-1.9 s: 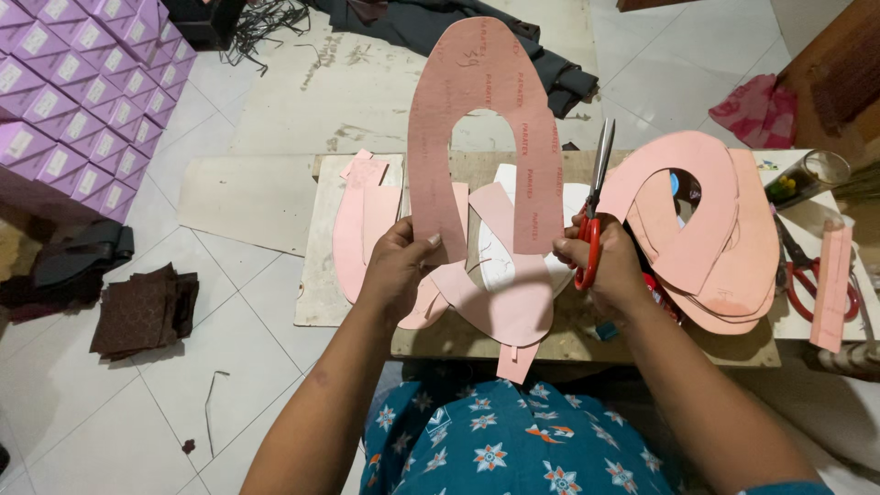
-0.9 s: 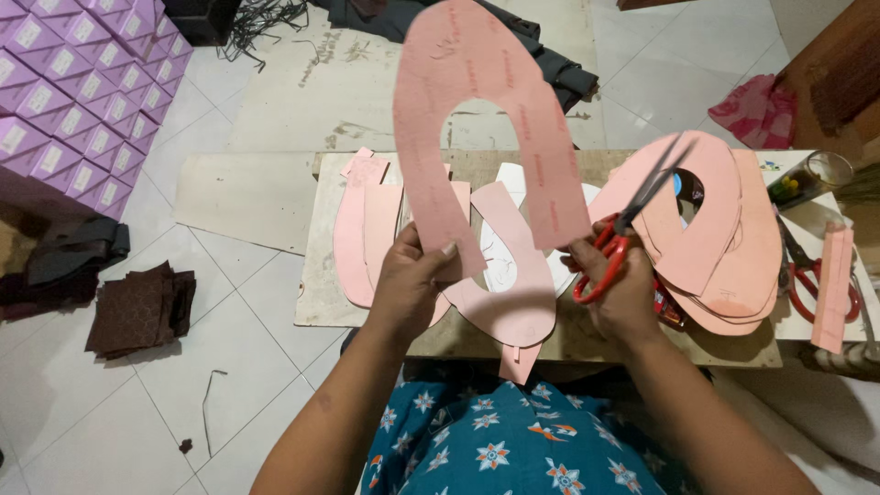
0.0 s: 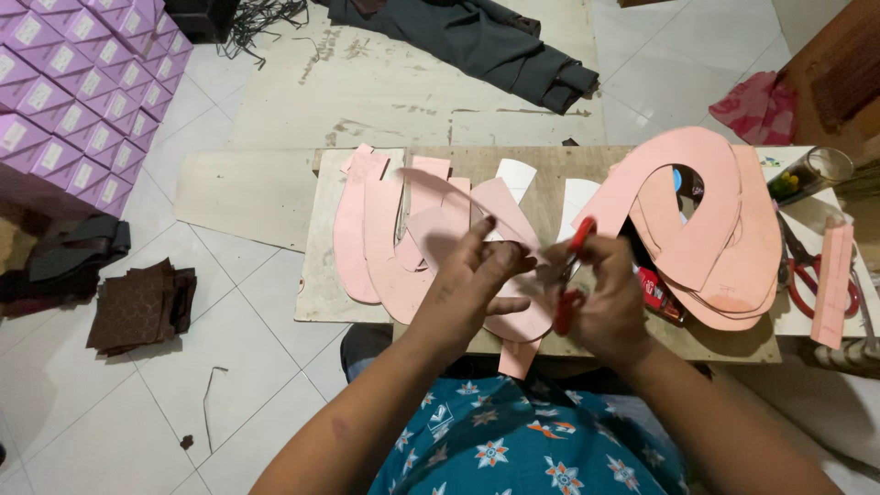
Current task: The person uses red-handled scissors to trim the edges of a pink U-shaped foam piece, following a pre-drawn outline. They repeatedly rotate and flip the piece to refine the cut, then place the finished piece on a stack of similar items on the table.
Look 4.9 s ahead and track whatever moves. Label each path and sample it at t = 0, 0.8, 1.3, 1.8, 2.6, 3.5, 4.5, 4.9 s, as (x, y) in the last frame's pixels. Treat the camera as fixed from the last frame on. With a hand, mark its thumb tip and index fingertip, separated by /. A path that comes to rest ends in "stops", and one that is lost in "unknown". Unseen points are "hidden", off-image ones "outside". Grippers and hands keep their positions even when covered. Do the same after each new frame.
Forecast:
pink U-shaped foam piece: (467, 206) (519, 57) (504, 76) (484, 69) (469, 49) (429, 83) stops
red-handled scissors: (567, 272) (613, 208) (616, 217) (609, 226) (533, 304) (545, 305) stops
left hand: (507, 250)/(496, 227) (446, 219)/(453, 196) (446, 232)/(443, 201) (451, 240)/(452, 214) (464, 237)/(465, 211) (473, 246)/(468, 218) stops
right hand: (543, 274)/(571, 245) (575, 227)/(607, 203) (578, 247)/(599, 225) (585, 254)/(603, 223) (528, 335)/(516, 302) (545, 343)/(528, 313) stops

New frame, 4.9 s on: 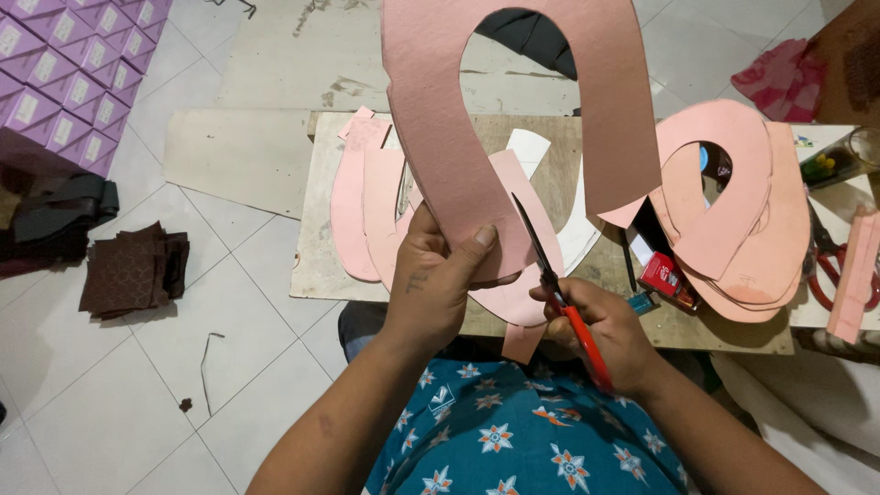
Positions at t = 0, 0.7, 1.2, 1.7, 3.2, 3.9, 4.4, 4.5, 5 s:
pink U-shaped foam piece: (437, 48) (434, 49) (436, 54) (435, 54) (441, 60) (454, 67) (435, 53) (432, 55) (426, 55)

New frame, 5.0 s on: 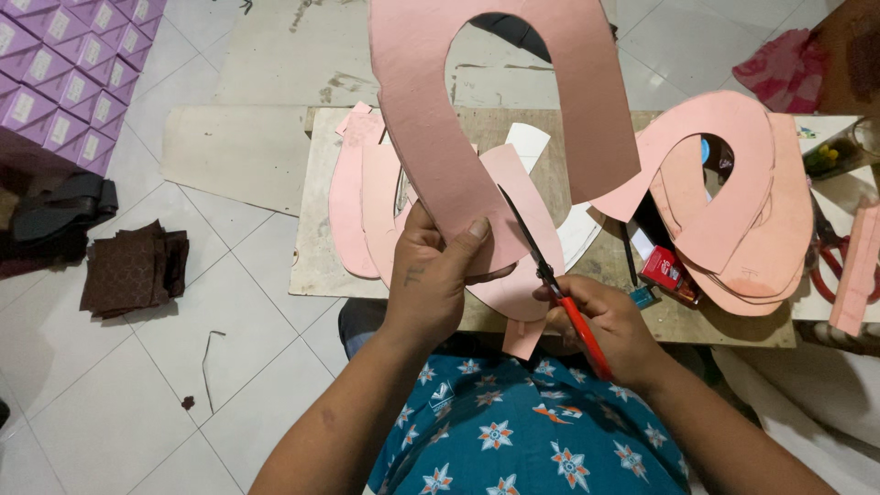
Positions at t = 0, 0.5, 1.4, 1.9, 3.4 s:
pink U-shaped foam piece: (424, 48) (661, 257) (649, 342) (653, 349) (497, 322)
red-handled scissors: (553, 283) (546, 241) (535, 282) (538, 285) (573, 267)
left hand: (479, 224)/(474, 196) (452, 233)/(473, 209) (464, 233)/(435, 190) (465, 233)/(439, 192) (447, 173)/(422, 125)
right hand: (552, 316)/(540, 300) (556, 290)/(538, 291) (544, 311)/(540, 313) (539, 309)/(538, 314) (495, 164)/(530, 98)

